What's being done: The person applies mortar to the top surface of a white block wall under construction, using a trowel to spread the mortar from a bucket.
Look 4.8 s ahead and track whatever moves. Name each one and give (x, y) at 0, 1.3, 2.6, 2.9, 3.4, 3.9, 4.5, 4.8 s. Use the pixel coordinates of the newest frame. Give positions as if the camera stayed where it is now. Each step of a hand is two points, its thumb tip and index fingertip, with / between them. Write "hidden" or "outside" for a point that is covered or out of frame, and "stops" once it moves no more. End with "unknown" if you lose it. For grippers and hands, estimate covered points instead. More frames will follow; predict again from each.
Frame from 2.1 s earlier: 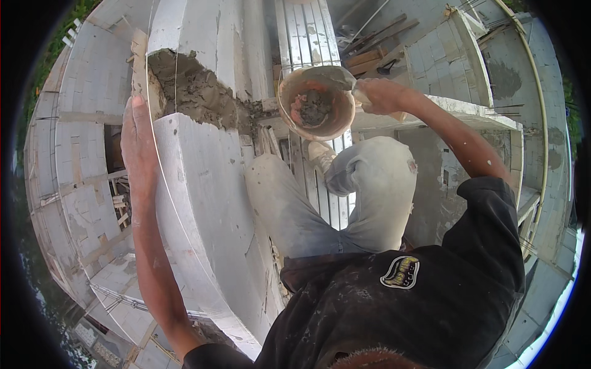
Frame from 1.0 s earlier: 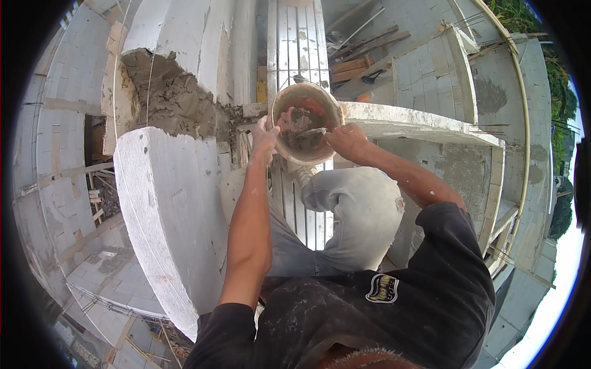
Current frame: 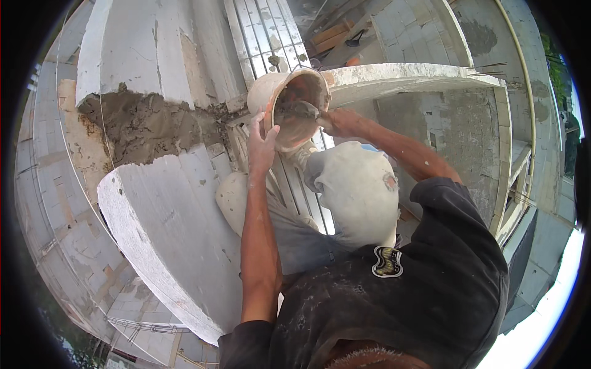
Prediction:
steel trowel with wooden handle: (309, 113) (258, 129) (218, 165) (186, 165) (224, 194) (173, 99) (163, 87) (182, 95)
small orange bucket: (289, 108) (279, 99) stops
left hand: (278, 127)/(268, 112) (141, 351)/(113, 329) (101, 175)/(101, 164) (102, 172)/(102, 161) (101, 172)/(98, 161) stops
right hand: (329, 129)/(325, 119) (326, 148)/(304, 151) (260, 216)/(250, 178) (197, 212)/(196, 177) (251, 236)/(236, 206) (239, 127)/(221, 92) (215, 105)/(208, 82) (235, 140)/(233, 109)

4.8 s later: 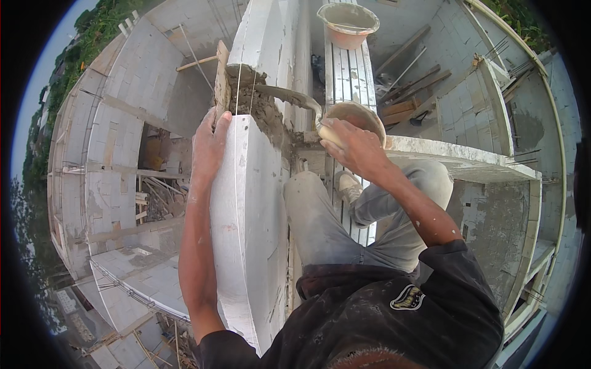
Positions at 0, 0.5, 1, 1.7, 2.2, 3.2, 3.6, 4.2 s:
steel trowel with wooden handle: (303, 101) (300, 162) (292, 121) (380, 109) (387, 122) (444, 123) (388, 49) (381, 41)
small orange bucket: (356, 125) (356, 125) (356, 125) (356, 125) (357, 132) (476, 201) hidden hidden
cement-coated bucket with yellow handle: (349, 25) (349, 25) (349, 25) (349, 25) (349, 25) (349, 25) (349, 25) (345, 12)
left hand: (226, 113)/(214, 108) (226, 114)/(215, 110) (226, 113)/(214, 109) (223, 115)/(212, 112) (220, 116)/(216, 116) (219, 121)/(207, 117) (221, 128)/(204, 123) (220, 132)/(201, 136)
right hand: (325, 142)/(329, 125) (308, 210)/(311, 184) (314, 153)/(315, 139) (398, 124)/(394, 116) (378, 152)/(384, 147) (434, 111)/(429, 114) (372, 36)/(370, 40) (365, 31)/(362, 33)

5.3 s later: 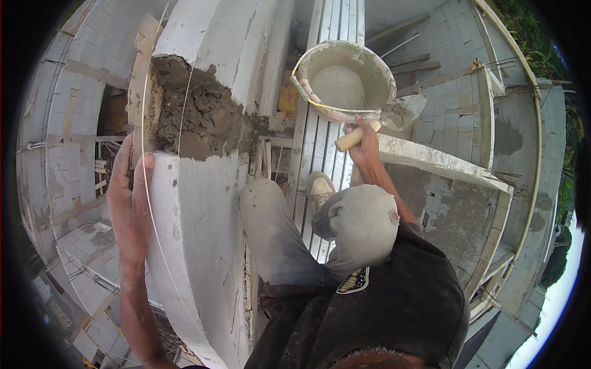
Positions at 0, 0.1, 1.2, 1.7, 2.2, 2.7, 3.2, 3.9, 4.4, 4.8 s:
steel trowel with wooden handle: (392, 116) (397, 139) (346, 158) (379, 155) (251, 150) (243, 179) (268, 161) (373, 156) (356, 133) (353, 158)
cement-coated bucket with yellow handle: (344, 82) (345, 110) (350, 150) stops
left hand: (146, 157)/(136, 139) (148, 152)/(134, 134) (150, 143)/(134, 127) stops
right hand: (359, 119)/(360, 118) (362, 154)/(363, 153) (360, 167)/(364, 155) (396, 178)/(397, 176) (287, 191)/(290, 173) (267, 243)/(262, 208) (297, 221)/(294, 187) (395, 194)/(394, 169) (371, 141)/(369, 134) (374, 175)/(377, 159)

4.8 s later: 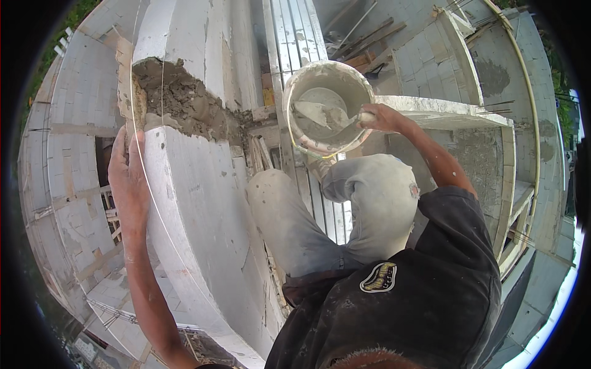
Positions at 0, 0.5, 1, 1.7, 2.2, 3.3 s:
steel trowel with wooden handle: (336, 117) (286, 69) (226, 49) (209, 44) (343, 97) (345, 112)
right hand: (361, 127)/(360, 113) (332, 76)/(332, 58) (267, 36)/(280, 38) (251, 35)/(268, 38) (375, 94)/(368, 79) (345, 79)/(346, 78)

